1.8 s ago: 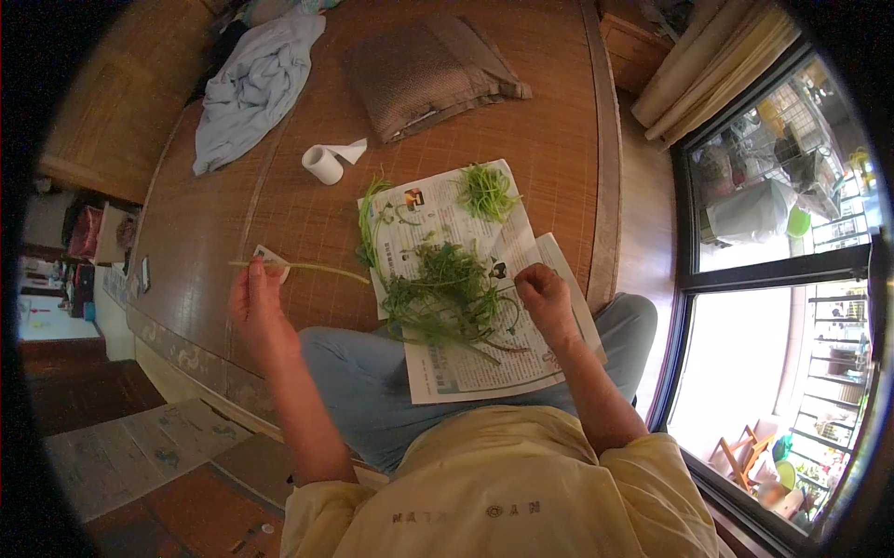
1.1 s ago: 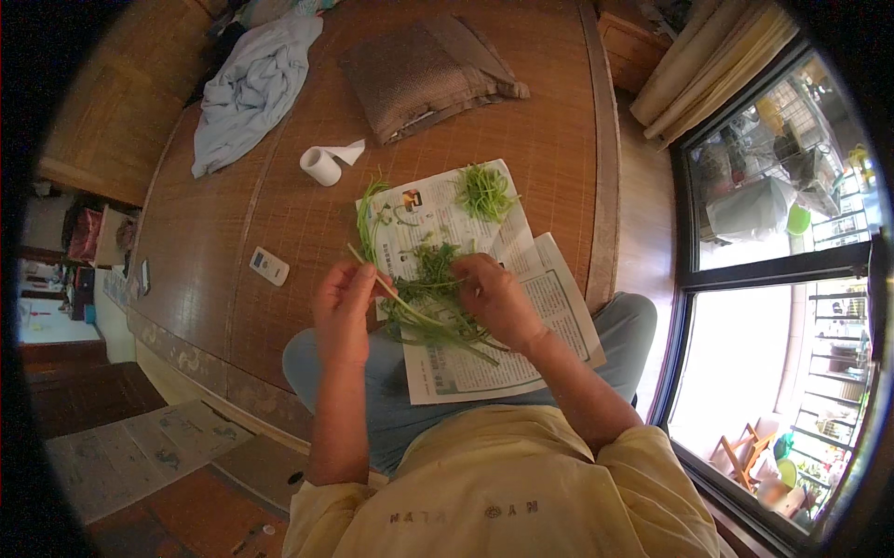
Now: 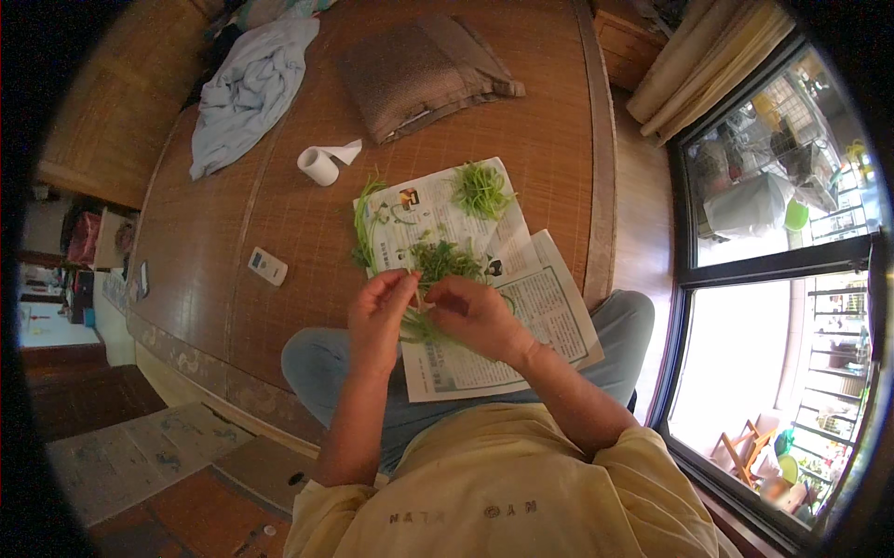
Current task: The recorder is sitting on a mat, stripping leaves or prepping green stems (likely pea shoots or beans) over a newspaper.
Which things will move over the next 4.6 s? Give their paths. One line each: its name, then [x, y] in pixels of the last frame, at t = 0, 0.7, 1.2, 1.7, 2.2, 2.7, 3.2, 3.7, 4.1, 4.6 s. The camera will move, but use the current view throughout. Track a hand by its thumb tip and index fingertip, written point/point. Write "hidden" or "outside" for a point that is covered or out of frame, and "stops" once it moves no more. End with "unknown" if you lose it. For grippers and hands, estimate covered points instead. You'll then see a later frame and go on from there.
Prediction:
thin green stem: [418, 296] [435, 292] [395, 294] [390, 289] [395, 286] [412, 281] [423, 301] [417, 295] [417, 304] hidden
left hand: [409, 277]/[412, 274] [429, 297]/[428, 293] [378, 278]/[385, 273] [369, 280]/[376, 276] [388, 287]/[394, 282] [393, 273]/[400, 268] [408, 289]/[419, 282] [418, 302]/[427, 299] [406, 297]/[410, 294] [420, 279]/[424, 274]
right hand: [435, 313]/[432, 302] [443, 307]/[441, 313] [473, 281]/[469, 281] [494, 226]/[489, 232] [489, 170]/[492, 167] [441, 292]/[430, 294] [442, 320]/[443, 320] [473, 272]/[473, 266] [453, 310]/[456, 300] [462, 260]/[468, 259]

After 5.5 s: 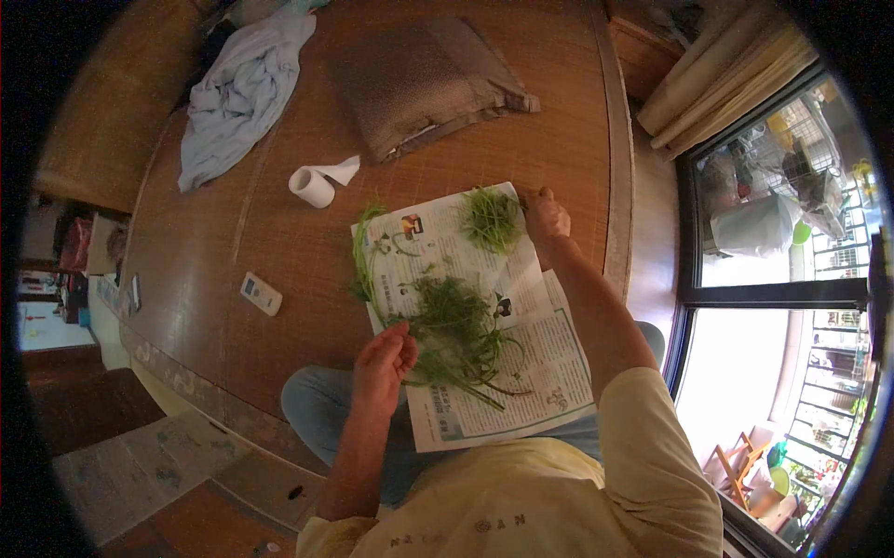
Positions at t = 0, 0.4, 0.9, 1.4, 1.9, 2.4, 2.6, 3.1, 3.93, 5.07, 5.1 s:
bunch of long green stems: [360, 248] [360, 248] [360, 248] [354, 248] [339, 264] [366, 253] [369, 244] [369, 243] [367, 253] stops
green stem with a leaf: hidden hidden hidden hidden hidden hidden hidden hidden [347, 290] [410, 308] [411, 308]
left hand: [397, 335]/[406, 327] [398, 330]/[409, 322] [382, 304]/[373, 301] [349, 300]/[345, 291] [341, 312]/[341, 302] [357, 305]/[351, 291] [357, 290]/[349, 280] [359, 284]/[354, 276] [312, 313]/[328, 302] [385, 364]/[404, 343] [385, 365]/[404, 343]
right hand: [529, 205]/[527, 196] [504, 221]/[509, 216] [445, 326]/[443, 318] [460, 336]/[456, 329] [441, 329]/[436, 313] [426, 361]/[422, 349] [448, 371]/[442, 360] [453, 388]/[446, 377] [491, 349]/[488, 335] [491, 337]/[482, 322] [491, 341]/[482, 327]

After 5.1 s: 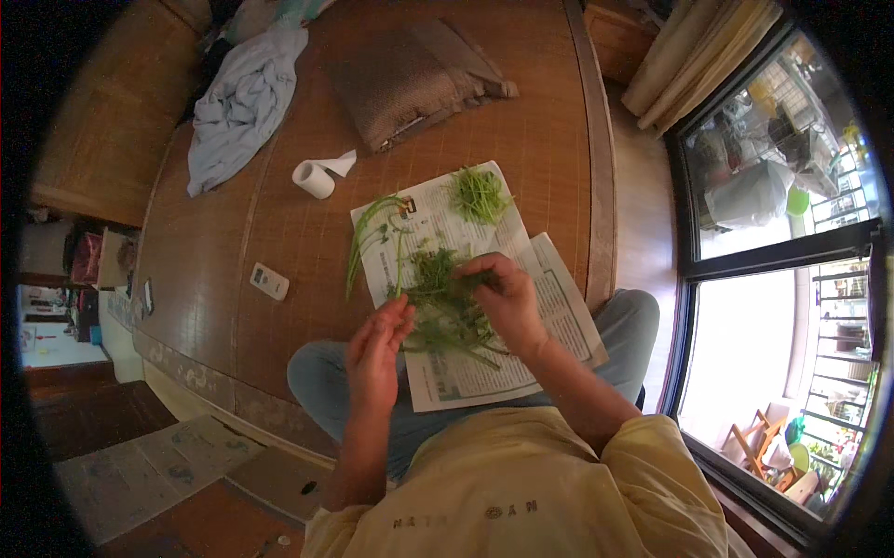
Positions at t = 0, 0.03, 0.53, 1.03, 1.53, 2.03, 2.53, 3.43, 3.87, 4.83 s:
green stem with a leaf: [400, 268] [400, 267] [404, 267] [438, 279] [504, 246] [494, 256] [473, 256] [474, 253] [453, 275] [454, 280]
left hand: [378, 320]/[396, 303] [379, 320]/[397, 303] [382, 322]/[399, 303] [415, 331]/[431, 316] [441, 316]/[440, 293] [409, 283]/[411, 272] [395, 304]/[399, 284] [421, 328]/[427, 300] [415, 320]/[415, 306] [402, 312]/[405, 284]
right hand: [477, 292]/[466, 276] [477, 295]/[466, 280] [482, 294]/[461, 282] [477, 284]/[469, 287] [503, 282]/[494, 289] [493, 298]/[488, 303] [471, 301]/[462, 290] [465, 295]/[457, 286] [458, 308]/[456, 314] [461, 310]/[450, 309]

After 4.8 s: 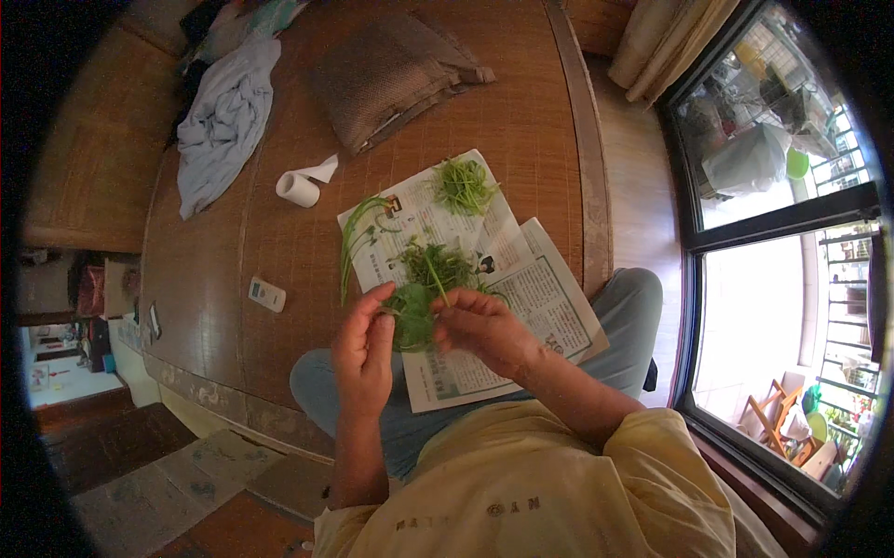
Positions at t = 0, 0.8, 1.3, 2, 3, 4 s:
green stem with a leaf: [437, 279] [466, 278] [407, 320] [423, 315] [409, 317] [444, 318]
left hand: [387, 317]/[388, 288] [429, 327]/[427, 308] [401, 317]/[409, 317] [411, 321]/[409, 323] [392, 319]/[395, 314] [440, 334]/[442, 326]
right hand: [449, 309]/[438, 309] [471, 308]/[464, 307] [430, 355]/[428, 348] [448, 309]/[443, 297] [453, 322]/[450, 316] [462, 314]/[457, 312]

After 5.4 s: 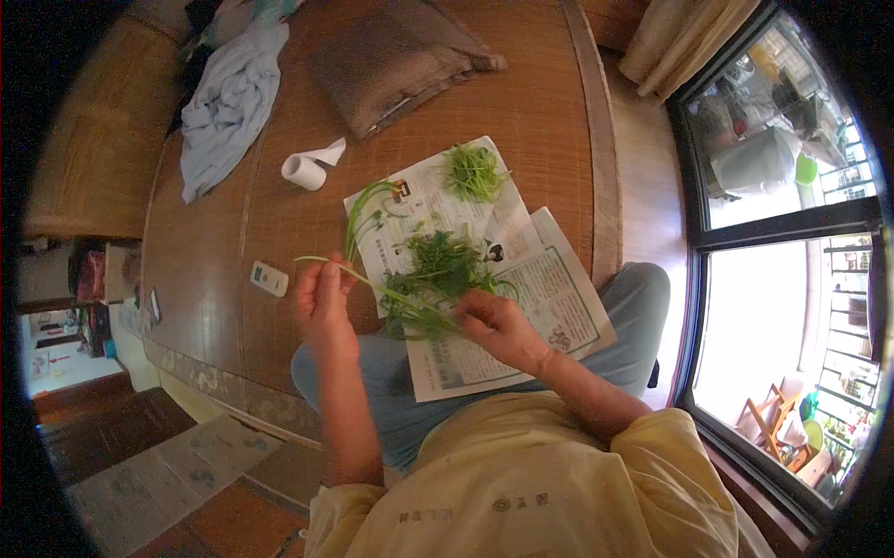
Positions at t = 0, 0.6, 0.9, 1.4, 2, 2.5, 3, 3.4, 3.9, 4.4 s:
green stem with a leaf: [358, 276] [285, 285] [360, 309] [405, 282] [426, 293] [429, 296] [437, 301] [421, 290] [386, 283] [318, 274]
left hand: [327, 265]/[333, 259] [266, 282]/[269, 274] [338, 288]/[344, 286] [395, 304]/[393, 298] [409, 310]/[409, 303] [415, 308]/[413, 300] [432, 315]/[427, 308] [422, 302]/[417, 297] [346, 272]/[348, 271] [279, 281]/[285, 277]
right hand: [462, 318]/[461, 319] [487, 296]/[484, 292] [480, 269]/[478, 264] [464, 273]/[453, 260] [462, 299]/[457, 297] [460, 297]/[464, 290] [453, 303]/[452, 301] [452, 305]/[451, 306] [459, 309]/[458, 310] [488, 295]/[484, 294]

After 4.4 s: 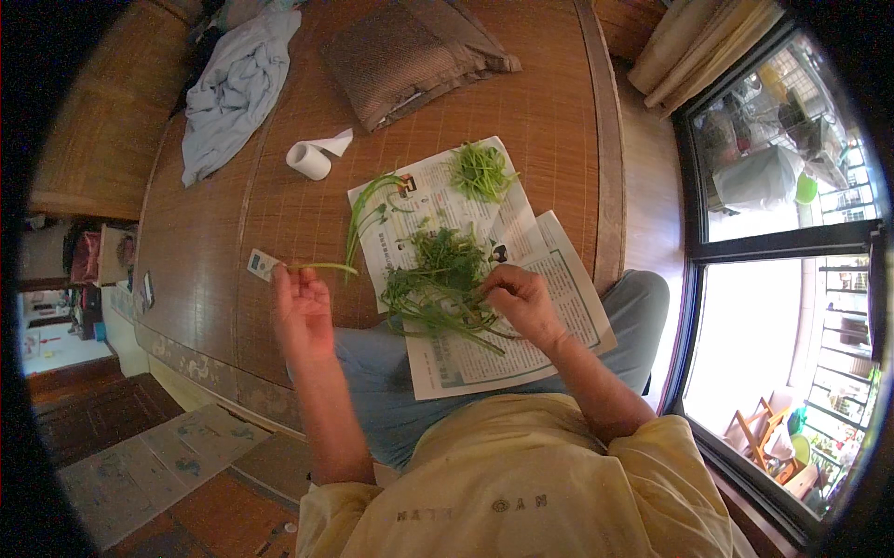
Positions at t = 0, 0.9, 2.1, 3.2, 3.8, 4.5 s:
green stem with a leaf: [320, 265] [385, 285] [434, 296] [393, 278] [295, 278] [341, 303]
left hand: [280, 271]/[286, 267] [348, 278]/[354, 278] [423, 303]/[424, 294] [392, 283]/[394, 279] [283, 276]/[288, 271] [321, 296]/[323, 295]
right hand: [492, 295]/[487, 294] [468, 274]/[466, 269] [455, 305]/[454, 296] [458, 309]/[457, 303] [482, 300]/[479, 292] [513, 306]/[499, 349]

